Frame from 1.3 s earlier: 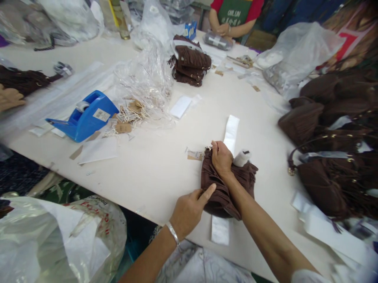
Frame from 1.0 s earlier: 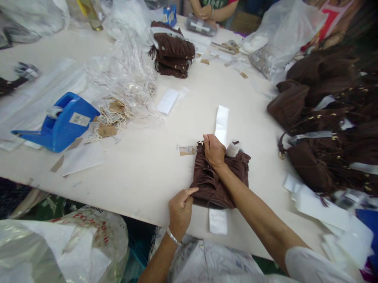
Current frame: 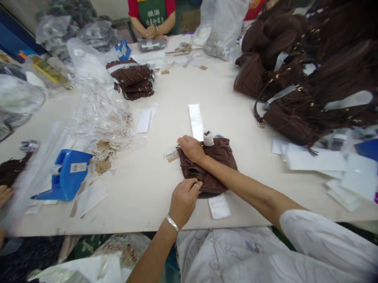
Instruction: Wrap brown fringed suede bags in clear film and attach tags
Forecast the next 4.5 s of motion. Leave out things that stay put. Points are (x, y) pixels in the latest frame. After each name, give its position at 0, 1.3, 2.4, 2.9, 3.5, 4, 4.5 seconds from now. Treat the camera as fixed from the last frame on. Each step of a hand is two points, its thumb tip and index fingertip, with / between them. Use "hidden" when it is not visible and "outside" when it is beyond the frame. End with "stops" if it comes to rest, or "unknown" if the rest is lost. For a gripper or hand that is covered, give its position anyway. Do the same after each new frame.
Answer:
brown fringed suede bag: (207, 167) (209, 168) (209, 169) (215, 166) (223, 158) stops
left hand: (200, 190)/(203, 183) (194, 197)/(206, 190) (202, 202)/(209, 193) (204, 195)/(211, 189) (208, 186)/(218, 182) (218, 178)/(220, 178) (216, 184)/(220, 183)
right hand: (179, 143)/(179, 143) (219, 195)/(211, 191) (223, 183)/(214, 177) (225, 192)/(220, 180) (232, 178)/(226, 175) (229, 179)/(223, 169) (226, 185)/(220, 177)

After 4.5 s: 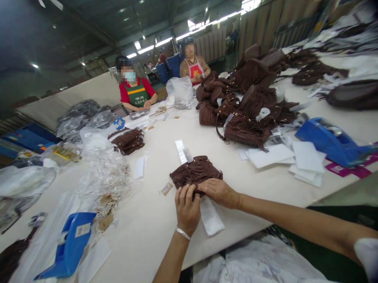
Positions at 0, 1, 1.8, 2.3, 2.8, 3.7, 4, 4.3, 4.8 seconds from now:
brown fringed suede bag: (196, 175) (196, 178) (197, 182) (200, 182) stops
left hand: (197, 198)/(200, 196) (202, 200)/(206, 198) (205, 211)/(209, 204) (213, 211)/(214, 210) (216, 196)/(219, 195) (219, 195)/(219, 192) (216, 192)/(216, 190) (211, 190)/(211, 187) (210, 191)/(210, 189)
right hand: (205, 196)/(198, 191) (207, 195)/(202, 192) (215, 208)/(209, 202) (220, 213)/(212, 206) (230, 205)/(223, 201) (227, 186)/(226, 186) (226, 187)/(226, 186) (230, 188)/(228, 187) (220, 184)/(218, 184)

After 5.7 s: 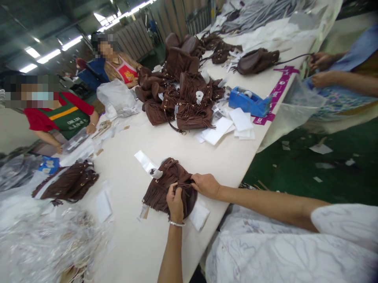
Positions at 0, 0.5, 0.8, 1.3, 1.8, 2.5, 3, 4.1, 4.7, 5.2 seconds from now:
brown fringed suede bag: (171, 187) (170, 190) (169, 191) (168, 191) (173, 188) (175, 185) (175, 189) (164, 200) (168, 199) (171, 196)
right hand: (192, 185)/(192, 180) (195, 185)/(195, 184) (190, 184)/(191, 179) (189, 181)/(188, 178) (197, 179)/(195, 178) (201, 178)/(198, 179) (199, 176)/(198, 178) (154, 202)/(147, 206) (147, 199)/(148, 195) (148, 194)/(151, 191)

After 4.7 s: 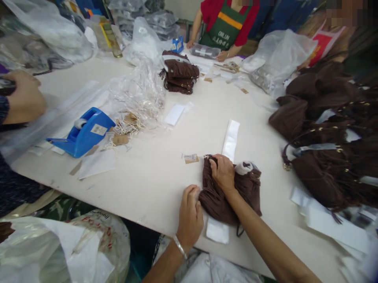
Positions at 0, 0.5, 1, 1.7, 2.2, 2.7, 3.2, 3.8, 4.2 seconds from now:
brown fringed suede bag: (230, 191) (231, 192) (233, 191) (234, 187) (234, 187) (234, 192) (238, 192) (237, 191) (235, 191)
left hand: (200, 206)/(205, 192) (198, 210)/(204, 205) (203, 202)/(209, 192) (225, 202)/(222, 183) (229, 204)/(227, 185) (227, 204)/(222, 184) (220, 202)/(220, 184) stops
right hand: (212, 162)/(213, 159) (216, 160)/(217, 160) (216, 159)/(216, 159) (213, 161)/(216, 158) (266, 185)/(260, 193) (261, 190)/(261, 191) (235, 230)/(237, 214) (229, 200)/(231, 188) (270, 201)/(278, 194)

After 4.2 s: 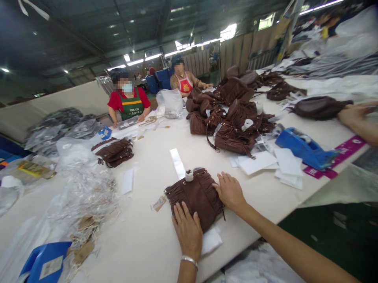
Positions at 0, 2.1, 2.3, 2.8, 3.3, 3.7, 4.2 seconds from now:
brown fringed suede bag: (194, 198) (205, 202) (186, 208) (193, 198) (194, 199) (194, 195) (193, 194)
white rectangular padding sheet: (256, 162) (256, 162) (256, 162) (251, 162) (256, 153) (201, 242) (203, 214)
left hand: (194, 214)/(184, 203) (213, 224)/(208, 203) (207, 233)/(198, 213) (202, 225)/(199, 208) (197, 223)/(195, 207) (193, 220)/(195, 206) (180, 224)/(192, 204)
right hand: (213, 184)/(215, 175) (166, 244)/(153, 238) (190, 211)/(183, 206) (261, 169)/(253, 157) (266, 161)/(259, 154) (207, 238)/(209, 246) (208, 219)/(212, 222)

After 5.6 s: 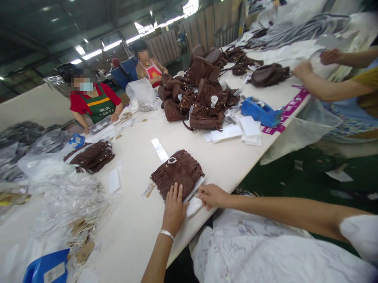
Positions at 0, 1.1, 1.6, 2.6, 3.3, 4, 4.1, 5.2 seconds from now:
left hand: (186, 203)/(182, 187) (179, 206)/(168, 193) (168, 206)/(162, 196) (168, 209)/(169, 200) (167, 208)/(161, 199) (186, 197)/(185, 186) (186, 197)/(185, 186) (198, 208)/(189, 197)
right hand: (196, 195)/(199, 199) (189, 196)/(182, 186) (185, 203)/(171, 191) (186, 200)/(174, 190) (185, 199)/(176, 187) (195, 188)/(185, 184) (196, 188)/(185, 184) (191, 183)/(183, 183)

